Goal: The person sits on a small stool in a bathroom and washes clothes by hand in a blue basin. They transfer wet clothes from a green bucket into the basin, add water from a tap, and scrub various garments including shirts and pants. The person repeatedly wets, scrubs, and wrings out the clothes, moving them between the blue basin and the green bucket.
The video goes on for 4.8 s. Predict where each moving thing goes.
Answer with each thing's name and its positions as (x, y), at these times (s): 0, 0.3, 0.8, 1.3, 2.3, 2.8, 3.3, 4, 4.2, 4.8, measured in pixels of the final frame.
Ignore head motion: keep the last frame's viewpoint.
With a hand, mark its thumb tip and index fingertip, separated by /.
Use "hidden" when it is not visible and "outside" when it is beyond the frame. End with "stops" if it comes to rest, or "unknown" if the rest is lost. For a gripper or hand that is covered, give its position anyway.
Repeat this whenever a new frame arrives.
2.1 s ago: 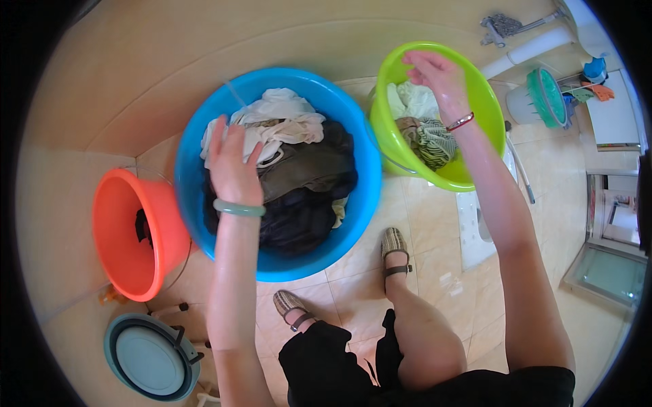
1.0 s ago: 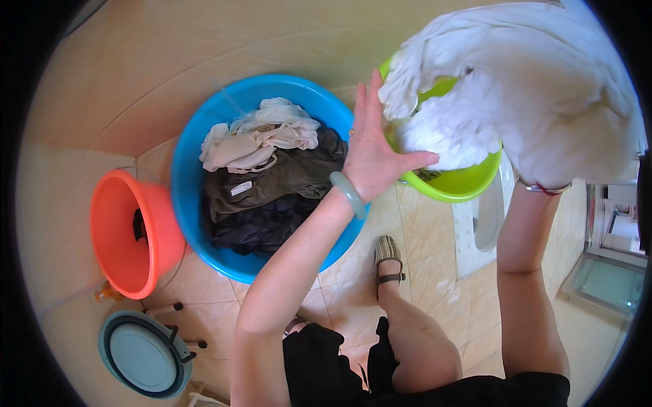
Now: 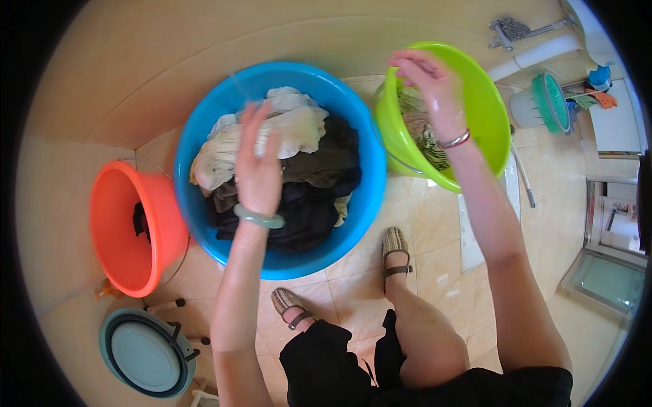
pink patterned garment bunched with striped cloth: (423, 134) (416, 133) (451, 104) (298, 138) (287, 156) stops
black garment bundle with pink and patterned cloth: hidden hidden hidden hidden (423, 142) (412, 143) (487, 75) (237, 120) (224, 121) (224, 121)
left hand: (277, 133)/(271, 106) (392, 137)/(395, 110) (387, 133)/(370, 92) (234, 115)/(243, 88) (315, 160)/(311, 142) (389, 156)/(405, 129) (423, 158)/(373, 84) (193, 145)/(178, 127) (223, 136)/(210, 115) (399, 155)/(411, 133)
right hand: (402, 62)/(395, 55) (414, 143)/(412, 114) (492, 108)/(488, 90) (381, 69)/(364, 47) (416, 102)/(413, 95) (406, 128)/(408, 119) (564, 85)/(542, 52) (272, 99)/(273, 106) (323, 80)/(321, 88) (425, 128)/(434, 118)

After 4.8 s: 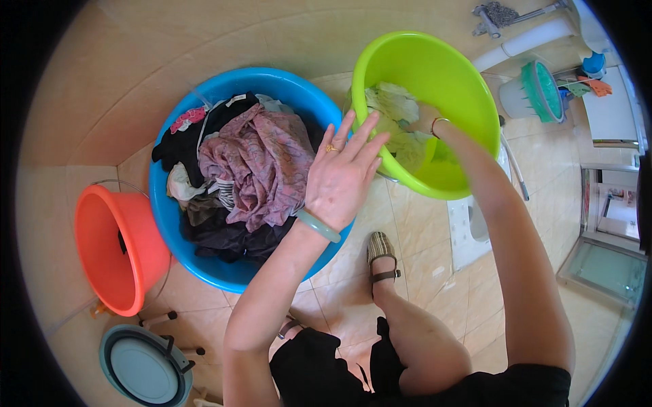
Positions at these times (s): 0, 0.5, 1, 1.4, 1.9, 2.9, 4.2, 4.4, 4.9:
white garment bunched with light blue cloth: (395, 110) (465, 71) outside (83, 104) (225, 188) (206, 203) stops
white garment bunched with black cloth: hidden hidden hidden hidden hidden (385, 141) (233, 144) (235, 165) (253, 140)
left hand: (373, 161)/(385, 136) (366, 156)/(362, 118) (295, 169)/(278, 96) (138, 193)/(135, 148) (154, 208)/(132, 193) (371, 183)/(375, 173) (179, 175)/(195, 157) (209, 186)/(188, 177) (274, 170)/(263, 142)
right hand: (408, 125)/(419, 114) (503, 76)/(491, 62) unknown

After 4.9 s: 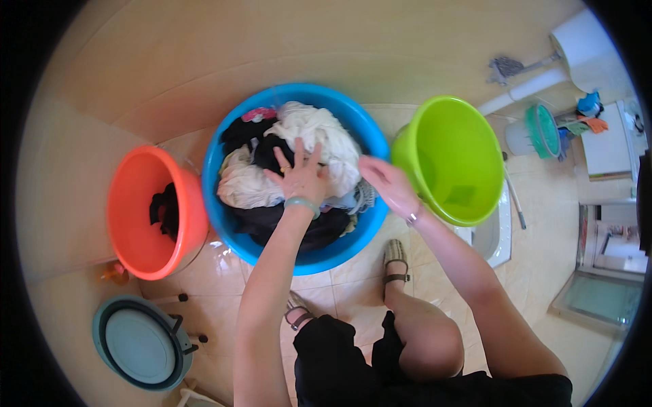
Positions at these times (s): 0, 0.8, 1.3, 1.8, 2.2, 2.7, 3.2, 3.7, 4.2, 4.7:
green plastic bucket: (451, 161) (452, 157) (421, 147) (415, 144) (449, 147) stops
white garment bunched with light blue cloth: (248, 183) (248, 183) (248, 183) (248, 183) (248, 183) (248, 183) (248, 183) (248, 183) (266, 187) (256, 213)
white garment bunched with black cloth: (311, 142) (307, 137) (307, 137) (307, 137) (307, 137) (307, 137) (307, 137) (307, 137) (316, 154) (324, 193)
left hand: (327, 169)/(322, 145) (385, 178)/(381, 167) (381, 181)/(392, 181) (382, 181)/(392, 179) (391, 163)/(391, 156) (372, 162)/(371, 150) (345, 171)/(352, 165) (320, 202)/(307, 178) (286, 191)/(268, 143) (287, 232)/(293, 203)
right hand: (367, 172)/(366, 162) (508, 177)/(512, 177) (428, 174)/(447, 173) (402, 191)/(420, 188) (518, 161)/(521, 160) (484, 193)/(484, 182) (461, 211)/(438, 210) (353, 206)/(349, 196) (280, 145)/(282, 113) (310, 198)/(306, 176)

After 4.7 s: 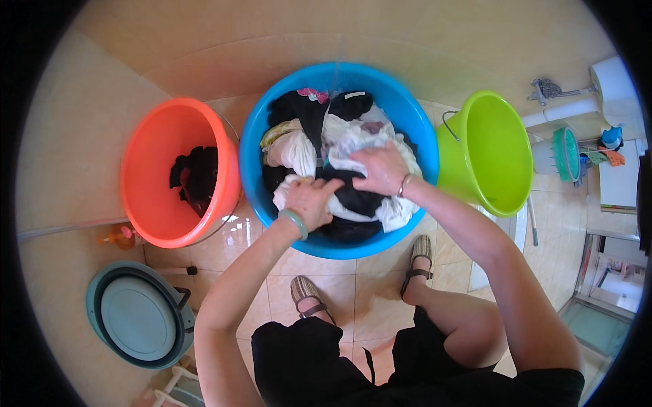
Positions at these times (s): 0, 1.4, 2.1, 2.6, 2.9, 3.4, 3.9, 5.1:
white garment bunched with light blue cloth: (301, 188) (305, 208) stops
small orange stool: (344, 369) (344, 369) (374, 367) (367, 343) (370, 334) (362, 324) stops
left hand: (326, 214)/(338, 184) (385, 357)/(379, 355) (383, 389)/(376, 385) (380, 365)/(371, 362) (387, 334)/(374, 331) (357, 295)/(348, 282) (276, 284)/(267, 269) (282, 307)/(270, 294)
right hand: (356, 181)/(353, 159) (369, 344)/(372, 353) (381, 385)/(381, 386) (379, 363)/(380, 363) (375, 327)/(377, 333) (355, 277)/(353, 278) (277, 260)/(266, 251) (305, 291)/(311, 282)

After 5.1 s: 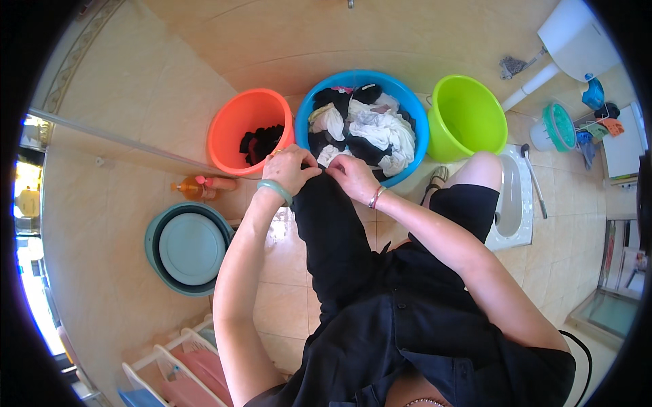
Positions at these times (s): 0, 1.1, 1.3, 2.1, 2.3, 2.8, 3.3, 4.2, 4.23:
left hand: (315, 171)/(309, 166) (329, 256)/(325, 252) (342, 279)/(337, 276) (383, 170)/(383, 165) (381, 171)/(379, 161) (372, 167)/(370, 151) (376, 147)/(367, 127) (354, 114)/(347, 107) (354, 115)/(347, 109)
right hand: (329, 171)/(333, 170) (339, 249)/(343, 242) (352, 273)/(353, 266) (394, 157)/(395, 161) (392, 155)/(396, 157) (387, 162)/(393, 162) (384, 127)/(383, 131) (357, 112)/(358, 104) (357, 114)/(358, 107)

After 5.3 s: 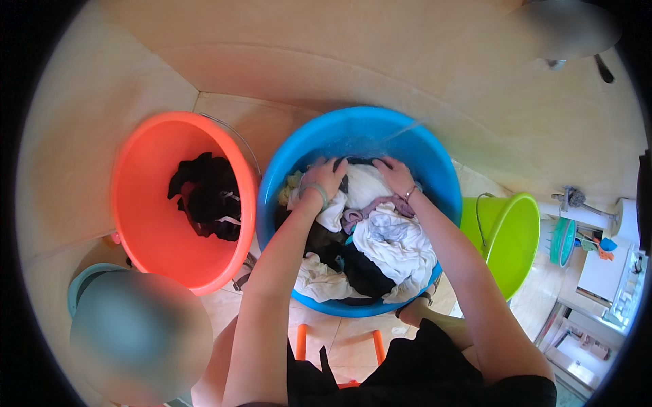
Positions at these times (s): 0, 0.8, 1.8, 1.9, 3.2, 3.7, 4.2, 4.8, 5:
black garment bundle with pink and patterned cloth: (331, 173) (375, 239) (375, 238) (372, 239) hidden hidden hidden hidden hidden
olive-brown garment: hidden (338, 198) (338, 198) (338, 198) (338, 198) (338, 198) (375, 188) (442, 181) (388, 189)
thin white garment: hidden (382, 188) (372, 171) (378, 186) (382, 223) (373, 235) (390, 244) stops
left hand: (352, 161)/(340, 157) (371, 242)/(369, 229) (362, 240)/(360, 221) (359, 240)/(355, 219) (367, 224)/(368, 208) (366, 208)/(357, 210) (341, 189)/(344, 143) (365, 173)/(378, 130) (351, 186)/(360, 160)
right hand: (382, 163)/(383, 161) (369, 244)/(371, 233) (391, 193)/(393, 181) (410, 194)/(406, 183) (376, 235)/(382, 216) (381, 194)/(385, 184) (403, 206)/(411, 200) (475, 205)/(481, 193) (418, 205)/(427, 174)

